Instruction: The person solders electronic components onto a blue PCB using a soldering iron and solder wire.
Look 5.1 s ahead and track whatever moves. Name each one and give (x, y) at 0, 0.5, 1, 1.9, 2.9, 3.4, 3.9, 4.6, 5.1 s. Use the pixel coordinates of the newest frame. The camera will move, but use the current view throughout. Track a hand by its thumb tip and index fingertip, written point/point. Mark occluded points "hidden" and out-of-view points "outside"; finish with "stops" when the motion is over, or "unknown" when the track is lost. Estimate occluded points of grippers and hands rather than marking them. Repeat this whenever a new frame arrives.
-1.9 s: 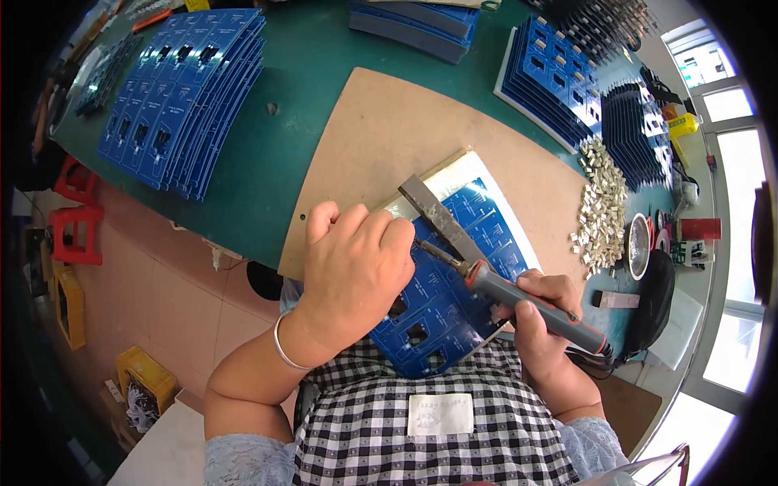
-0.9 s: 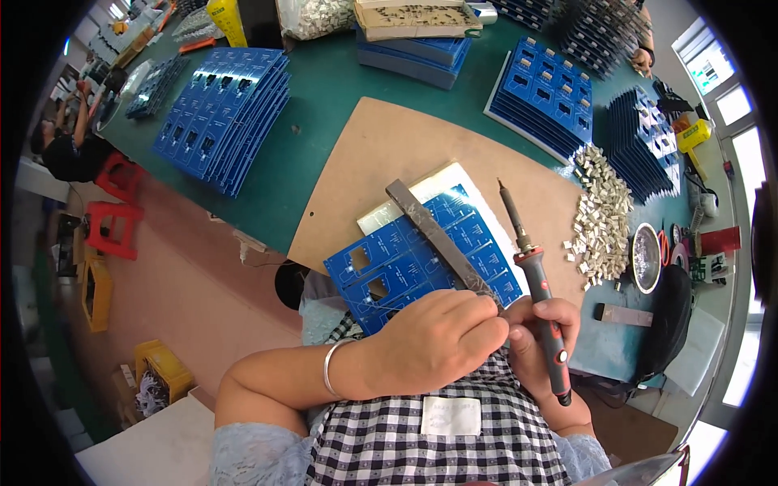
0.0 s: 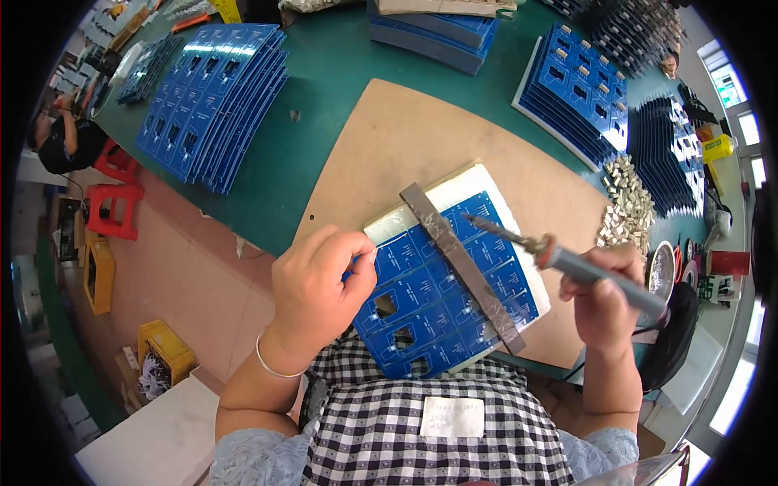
gray and orange soldering iron: (571, 265) (519, 285) (544, 268) (567, 279) (573, 277) (567, 269) (567, 262) (587, 291) (572, 302)
thin silver solder wire: (391, 242) (399, 247) (399, 238) (474, 230) (475, 230) (479, 214) (476, 221) (472, 232) (494, 247)
left hand: (362, 253)/(363, 253) (371, 260)/(371, 261) (374, 253)/(373, 252) (444, 233)/(450, 238) (447, 215)/(454, 217) (455, 215)/(463, 216) (455, 202)/(462, 204) (465, 235)/(467, 229) (472, 243)/(481, 247)
right hand: (597, 288)/(591, 259) (519, 302)/(519, 274) (552, 287)/(554, 257) (564, 284)/(566, 269) (568, 285)/(569, 269) (564, 274)/(566, 261) (560, 265)/(561, 252) (592, 296)/(590, 280) (569, 307)/(573, 291)

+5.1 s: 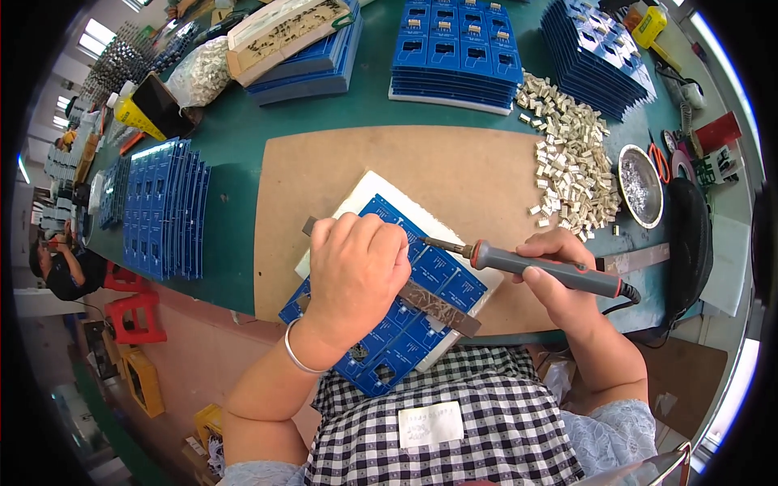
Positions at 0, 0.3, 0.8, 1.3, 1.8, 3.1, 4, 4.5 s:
gray and orange soldering iron: (525, 265) (520, 263) (513, 257) (539, 264) (496, 279) (523, 269) (516, 250) (516, 245)
thin silver solder wire: (412, 243) (411, 241) (396, 269) (380, 301) (362, 337) (425, 280) (428, 274) (429, 275)
left hand: (392, 248)/(394, 250) (397, 246)/(393, 250) (396, 240)/(391, 246) (395, 267)/(388, 259) (468, 348)/(465, 340) (394, 281)/(398, 275) stops
right hand: (521, 272)/(524, 252) (517, 271)/(517, 253) (510, 266)/(511, 247) (524, 280)/(519, 256) (474, 325)/(481, 309) (523, 276)/(507, 255) (519, 252)/(505, 238) (524, 241)/(506, 233)

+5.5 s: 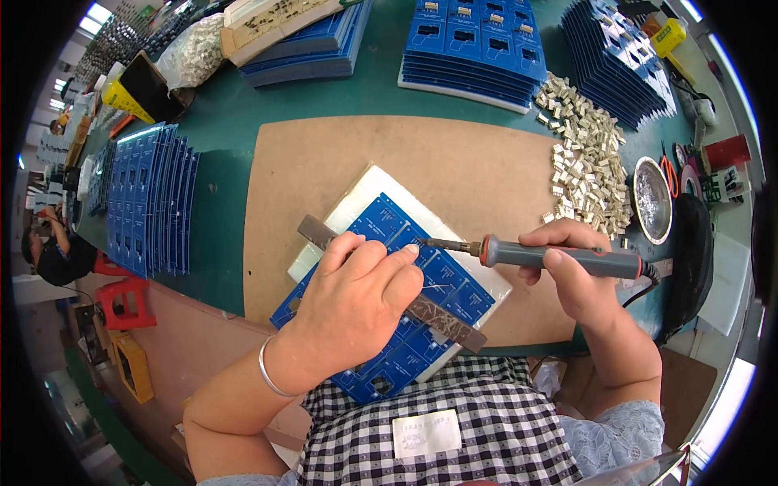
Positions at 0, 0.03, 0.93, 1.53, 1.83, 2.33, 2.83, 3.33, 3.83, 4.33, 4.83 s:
gray and orange soldering iron: (531, 256) (532, 257) (529, 261) (683, 260) (646, 248) (688, 259) (545, 300) (535, 293) (530, 282) (534, 281) (558, 290)
thin silver solder wire: (438, 284) (438, 284) (437, 283) (419, 263) (421, 250) (403, 259) (414, 268) (417, 266) (413, 259) (401, 254) (412, 264)
left hand: (400, 285)/(405, 278) (400, 285)/(405, 278) (402, 283)/(407, 277) (392, 265)/(404, 246) (393, 252)/(409, 232) (374, 265)/(373, 266) (387, 273)/(383, 285) (387, 275)/(388, 281) (389, 264)/(390, 271) (383, 259)/(382, 256) (384, 271)/(385, 276)
right hand: (543, 254)/(523, 243) (543, 256)/(523, 244) (539, 262)/(519, 247) (681, 260)/(685, 237) (643, 242)/(647, 227) (698, 260)/(693, 246) (563, 309)/(546, 281) (545, 298)/(531, 276) (542, 287)/(526, 266) (542, 286)/(526, 267) (568, 295)/(547, 275)

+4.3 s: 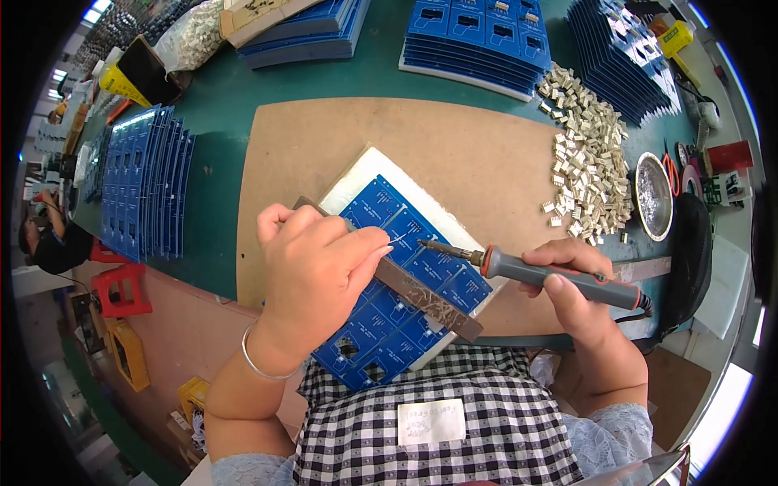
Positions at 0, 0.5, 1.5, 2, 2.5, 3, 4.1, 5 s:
gray and orange soldering iron: (534, 275) (559, 285) (550, 297) (546, 291) (562, 305) (552, 312) (556, 314) (573, 321)
thin silver solder wire: (396, 242) (407, 252) (438, 263) (434, 254) (421, 275) (442, 279) (432, 277) (460, 285)
left hand: (377, 247)/(376, 243) (379, 260)/(379, 265) (414, 268)/(411, 278) (411, 257)/(416, 262) (407, 277)/(413, 273) (416, 283)/(421, 293) (409, 277)/(410, 276) (432, 293)/(433, 299)
right hand: (543, 280)/(526, 259) (569, 291)/(547, 269) (559, 306)/(543, 283) (555, 301)/(539, 277) (569, 314)/(551, 289) (560, 319)/(544, 298) (558, 322)/(545, 297) (571, 329)/(562, 303)

